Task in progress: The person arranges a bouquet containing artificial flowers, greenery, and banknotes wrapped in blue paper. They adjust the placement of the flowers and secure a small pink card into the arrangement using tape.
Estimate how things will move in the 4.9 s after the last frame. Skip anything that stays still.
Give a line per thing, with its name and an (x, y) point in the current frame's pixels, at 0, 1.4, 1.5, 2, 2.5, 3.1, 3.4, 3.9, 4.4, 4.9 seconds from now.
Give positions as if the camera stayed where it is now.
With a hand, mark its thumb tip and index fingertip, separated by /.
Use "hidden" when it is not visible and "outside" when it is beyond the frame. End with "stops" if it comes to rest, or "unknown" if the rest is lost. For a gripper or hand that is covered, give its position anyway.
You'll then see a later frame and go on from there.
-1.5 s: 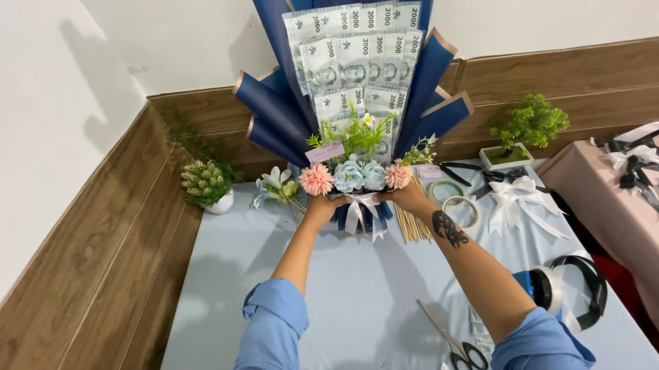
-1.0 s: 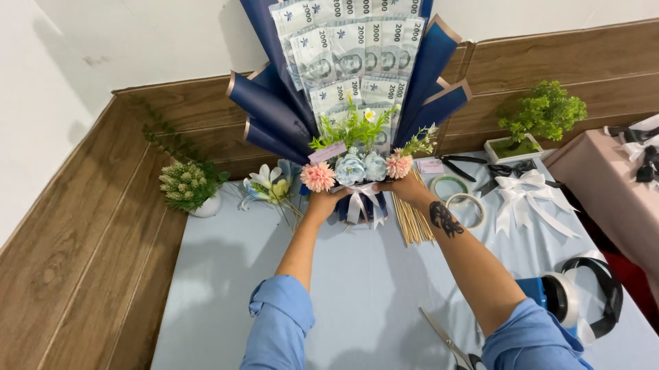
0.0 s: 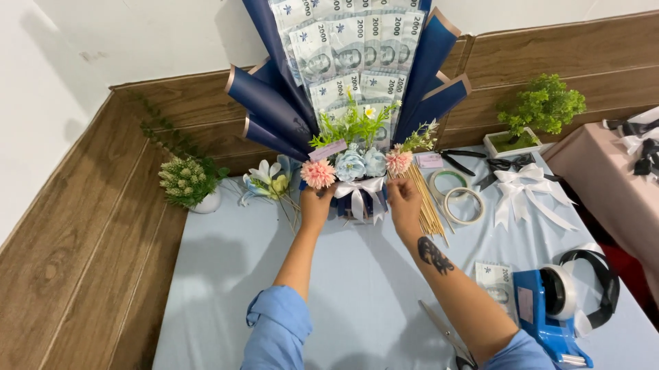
left hand: (334, 185)/(329, 183) (325, 193)/(322, 187) (320, 200)/(321, 197) (327, 206)/(332, 208) (304, 199)/(302, 196) (256, 138)/(247, 140) (255, 128)/(246, 123) (253, 112)/(225, 104) (257, 132)/(252, 129) (252, 136)/(251, 137)
right hand: (386, 183)/(385, 185) (392, 179)/(389, 179) (396, 186)/(391, 185) (390, 196)/(388, 197) (420, 174)/(415, 172) (460, 101)/(474, 99) (466, 91)/(475, 83) (447, 87)/(453, 81) (456, 93)/(464, 89) (469, 99)/(474, 102)

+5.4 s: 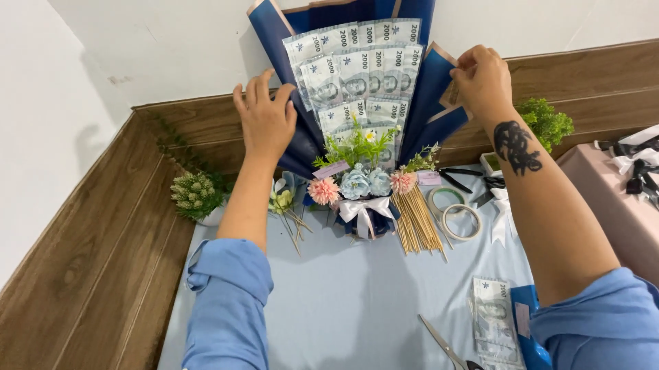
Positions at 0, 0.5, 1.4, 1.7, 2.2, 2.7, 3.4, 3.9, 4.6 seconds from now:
banknote and flower bouquet in blue paper: (354, 121) (355, 119) (355, 108) (355, 109) (355, 114) (358, 114) (353, 111) stops
left hand: (286, 99)/(288, 89) (289, 72)/(296, 59) (316, 101)/(315, 81) (304, 95)/(304, 74) (311, 117)/(315, 110) (343, 104)/(348, 102) (317, 104)/(331, 91) (313, 106)/(319, 102) (326, 118)/(326, 121)
right hand: (455, 68)/(461, 64) (425, 24)/(413, 29) (414, 75)/(404, 61) (428, 47)/(425, 49) (402, 93)/(397, 89) (397, 96)/(397, 101) (401, 77)/(393, 76) (399, 97)/(397, 96) (381, 132)/(378, 122)

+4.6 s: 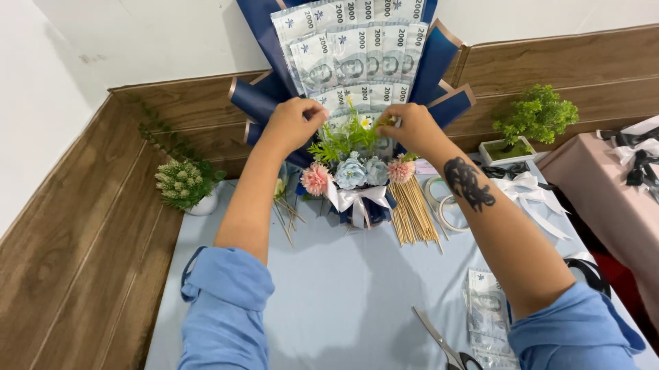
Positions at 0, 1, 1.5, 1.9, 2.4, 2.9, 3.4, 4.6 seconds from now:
small pink card: (333, 194) (335, 249) (346, 241) (350, 205) (332, 159) (328, 156) (326, 146) (322, 142)
left hand: (325, 117)/(325, 121) (327, 255)/(321, 247) (336, 247)/(338, 250) (328, 198)/(316, 188) (326, 145)/(328, 144) (321, 144)/(325, 143) (326, 145)/(324, 138) (317, 145)/(305, 121)
right hand: (385, 133)/(381, 121) (357, 237)/(360, 233) (353, 240)/(351, 240) (361, 208)/(360, 205) (341, 155)/(340, 154) (335, 149)/(334, 149) (340, 140)/(345, 122) (425, 168)/(420, 164)

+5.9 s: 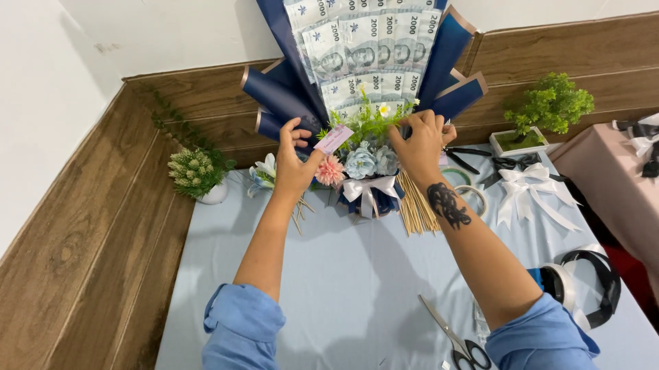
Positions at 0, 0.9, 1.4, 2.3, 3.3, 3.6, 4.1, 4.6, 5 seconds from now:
small pink card: (334, 140) (333, 142) (333, 142) (361, 165) (388, 131) (388, 124) (391, 117) (387, 117) (399, 118)
left hand: (319, 154)/(300, 121) (284, 272)/(290, 262) (309, 240)/(303, 223) (322, 138)/(312, 120) (396, 107)/(395, 109) (395, 108)/(395, 108) (389, 115)/(392, 100) (383, 115)/(384, 83) (365, 107)/(371, 92)
right hand: (392, 129)/(402, 129) (462, 178)/(462, 175) (410, 184)/(414, 174) (368, 170)/(372, 168) (397, 127)/(397, 123) (397, 120)/(397, 116) (395, 117)/(398, 105) (388, 116)/(388, 110) (406, 117)/(408, 113)

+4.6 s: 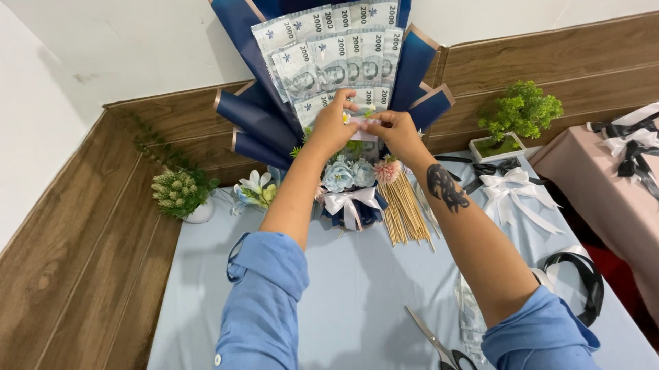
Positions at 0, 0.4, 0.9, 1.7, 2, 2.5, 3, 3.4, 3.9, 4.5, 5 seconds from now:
small pink card: (364, 129) (376, 130) (377, 130) (359, 131) (362, 131) (362, 133) (367, 129) (370, 135) (368, 154) (361, 139) (346, 211)
left hand: (358, 129)/(356, 97) (341, 121)/(346, 106) (293, 223)/(294, 206) (232, 346)/(240, 335) (237, 348)/(245, 336) (239, 349)/(246, 337) (240, 349)/(247, 338) (241, 347)/(247, 338) (243, 348)/(250, 339) (248, 345)/(255, 334) (331, 216)/(337, 216)
right hand: (363, 129)/(362, 123) (382, 129)/(383, 124) (384, 128)/(385, 129) (358, 129)/(366, 129) (354, 135)/(359, 123) (359, 135)/(388, 130) (361, 132)/(379, 132) (368, 135)/(378, 135) (364, 153)/(364, 153) (357, 136)/(359, 135) (348, 220)/(346, 224)

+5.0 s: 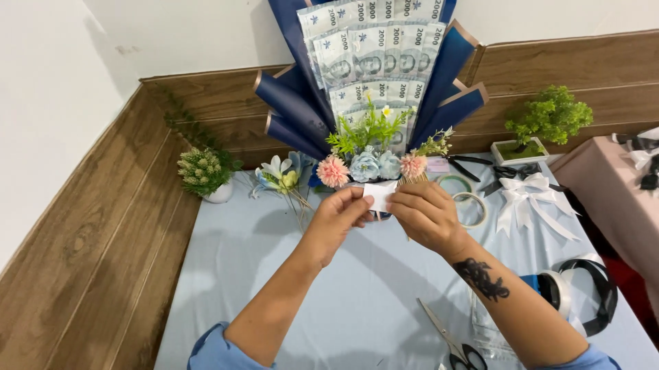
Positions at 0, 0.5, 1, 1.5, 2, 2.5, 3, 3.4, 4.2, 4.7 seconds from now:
small pink card: (379, 195) (397, 199) (394, 195) (410, 143) (396, 128) (400, 123) (398, 116) (397, 117) (397, 121) (400, 125)
left hand: (368, 197)/(372, 198) (384, 208)/(384, 211) (383, 202)/(382, 197) (405, 123)/(401, 102) (401, 110)/(398, 109) (407, 111)/(400, 113) (392, 116)/(389, 94) (371, 165)/(372, 142) (277, 331)/(273, 311) (283, 332)/(280, 312)
right hand: (387, 201)/(385, 205) (393, 211)/(406, 168) (402, 216)/(411, 193) (417, 142)/(418, 137) (401, 126)/(402, 120) (401, 118)/(405, 111) (397, 115)/(399, 111) (398, 113)/(402, 114) (408, 119)/(408, 95) (457, 114)/(464, 92)

